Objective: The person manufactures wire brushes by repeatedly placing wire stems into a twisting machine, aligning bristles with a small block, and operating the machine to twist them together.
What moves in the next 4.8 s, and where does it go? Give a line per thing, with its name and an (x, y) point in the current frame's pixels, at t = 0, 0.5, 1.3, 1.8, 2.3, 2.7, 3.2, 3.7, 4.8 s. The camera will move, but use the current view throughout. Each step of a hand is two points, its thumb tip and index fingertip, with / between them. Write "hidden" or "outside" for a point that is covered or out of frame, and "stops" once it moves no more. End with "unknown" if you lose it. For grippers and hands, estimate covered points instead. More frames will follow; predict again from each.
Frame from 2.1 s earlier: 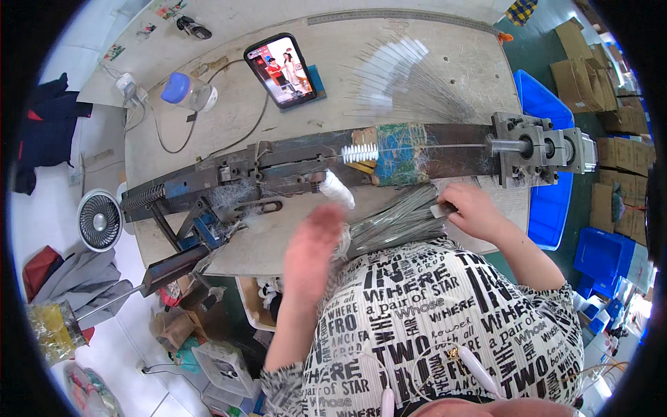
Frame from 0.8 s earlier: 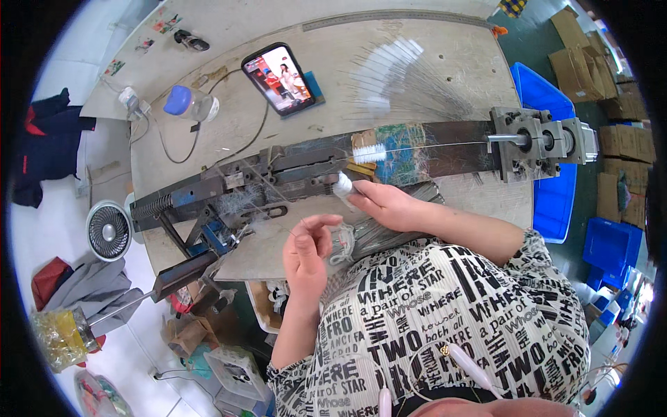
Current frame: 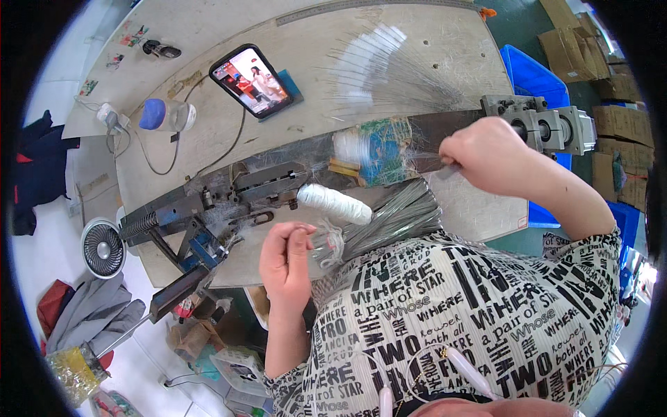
flat metal blade: (448, 170) (410, 175) (339, 187) (340, 175) (392, 198) (402, 184) (385, 129) (354, 142) (369, 149)
small grooved brass block: (344, 169) (344, 169) hidden hidden (353, 163) (392, 203) (353, 138) (343, 160) (341, 154)
white-wrapped lever handle: (335, 204) (335, 204) (335, 204) (322, 198) stops
wire brush stem: (406, 154) (385, 98) hidden hidden hidden hidden hidden hidden hidden
wire brush stem: (311, 188) (392, 168) (383, 154) (400, 147) stops
tuft of white bristles: hidden hidden hidden hidden (224, 251) (243, 243) (349, 155) (332, 168) (330, 161)
left hand: (296, 231)/(306, 230) (331, 226)/(333, 221) (289, 204)/(284, 193) (348, 197)/(343, 179) (231, 251)/(243, 246) (251, 247)/(260, 242) (359, 161)/(373, 161) (301, 161)/(354, 142) (296, 162)/(346, 137)
right hand: (459, 156)/(457, 151) (430, 98)/(425, 95) (351, 175)/(346, 171) (345, 170)/(335, 163) (392, 190)/(364, 175) (402, 180)/(388, 171) (378, 141)/(364, 129) (378, 143)/(365, 131) (392, 149)/(377, 142)

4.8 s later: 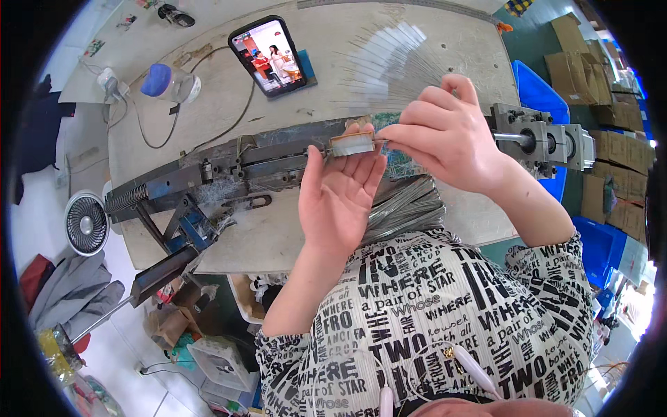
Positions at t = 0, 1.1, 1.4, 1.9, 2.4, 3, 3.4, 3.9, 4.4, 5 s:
flat metal blade: (384, 141) (414, 170) (463, 177) (457, 191) (433, 186) (394, 180) (447, 160) (497, 132) (515, 131) (465, 149)
small grooved brass block: (353, 143) (362, 143) (370, 153) (363, 164) stops
wire brush stem: hidden hidden hidden hidden hidden hidden hidden (413, 194) (378, 104) (428, 140)
tuft of white bristles: (352, 146) (363, 143) (371, 141) (371, 141) (371, 141) (371, 141) (357, 135) hidden hidden hidden
left hand: (307, 145)/(358, 127) (306, 140)/(357, 130) (323, 170)/(347, 161) (187, 291)/(195, 287) (338, 238)/(322, 200) (284, 228)/(318, 217) (259, 242)/(316, 211) (355, 212)/(345, 201) (320, 127)/(316, 129) (374, 154)/(364, 155)
right hand: (406, 144)/(394, 135) (426, 158)/(416, 141) (454, 186)/(447, 171) (446, 195)/(452, 190) (510, 211)/(510, 205) (395, 183)/(391, 167) (461, 148)/(461, 143) (464, 127)/(440, 119) (495, 109)/(480, 88) (451, 135)/(436, 113)

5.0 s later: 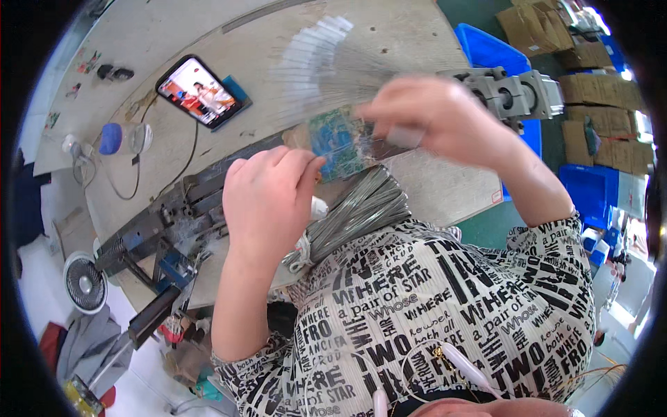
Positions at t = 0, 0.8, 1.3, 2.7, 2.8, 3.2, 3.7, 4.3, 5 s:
flat metal blade: (406, 136) (299, 171) (349, 177) (304, 152) (304, 142) (321, 152) (304, 174) (332, 173) hidden
small grooved brass block: (304, 178) (304, 178) (313, 172) (307, 164) (298, 162) (293, 162) (290, 164) (280, 166) (292, 154)
white-wrapped lever handle: (317, 208) (282, 199) (281, 189) stops
wire brush stem: (365, 136) (351, 140) (354, 129) stops
tuft of white bristles: hidden hidden (198, 271) (293, 169) (289, 167) (286, 168) (288, 167) (280, 168) (291, 138)
left hand: (313, 165)/(304, 168) (314, 197)/(303, 183) (200, 276)/(209, 268) (268, 165)/(311, 148) (254, 170)/(310, 144) (247, 177)/(298, 140) (247, 176)/(295, 141) (240, 177)/(290, 142) (277, 149)/(289, 141)
right hand: (388, 124)/(365, 105) (305, 165)/(282, 161) (345, 178)/(323, 164) (321, 145)/(306, 138) (329, 139)/(314, 132) (350, 154)/(332, 148) (348, 157)/(328, 151) (344, 149)/(337, 141) (363, 178)/(366, 166)

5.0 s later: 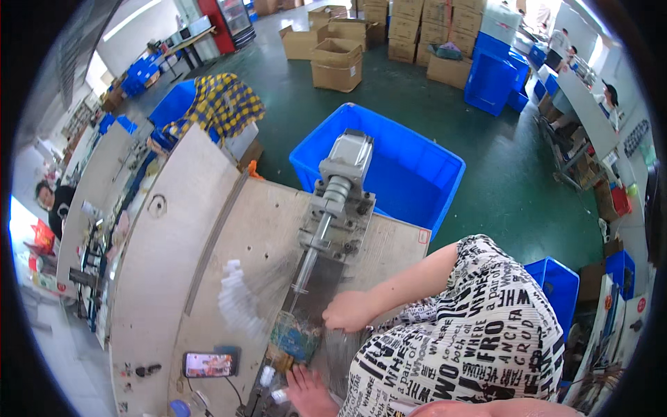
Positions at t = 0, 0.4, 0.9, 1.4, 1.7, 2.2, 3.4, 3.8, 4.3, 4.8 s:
flat metal blade: hidden hidden hidden hidden (307, 315) (262, 293) (283, 370) (308, 330) (298, 350) (246, 324)
small grooved brass block: (281, 372) (284, 364) (284, 364) (284, 364) (284, 364) (284, 364) (284, 364) (284, 364) (285, 364) (245, 364)
white-wrapped lever handle: (280, 396) (280, 396) (280, 396) (289, 384) (281, 394) (281, 394) (288, 390) stops
wire brush stem: (283, 334) (283, 334) (283, 334) (283, 334) (293, 332) (252, 308) hidden hidden hidden hidden
wire brush stem: hidden hidden hidden outside (247, 408) (251, 385) (278, 344) (275, 351) stops
tuft of white bristles: (267, 376) (267, 376) (267, 376) (267, 376) (279, 364) (245, 332) hidden hidden hidden hidden
tuft of white bristles: hidden hidden hidden hidden hidden hidden hidden hidden outside (300, 324)
left hand: (276, 371)/(283, 357) (286, 342)/(272, 333) (304, 354)/(278, 341) outside/(284, 408) (270, 397)/(250, 389) (279, 400)/(270, 395) (302, 374)/(299, 369) outside outside (303, 339)/(309, 334)
right hand: (343, 334)/(337, 326) (321, 329)/(324, 320) (282, 313)/(290, 303) (302, 381)/(313, 374) (306, 314)/(298, 311) (266, 288)/(258, 288) (284, 364)/(274, 371) (308, 327)/(290, 336) (301, 344)/(286, 347) (261, 342)/(250, 341)

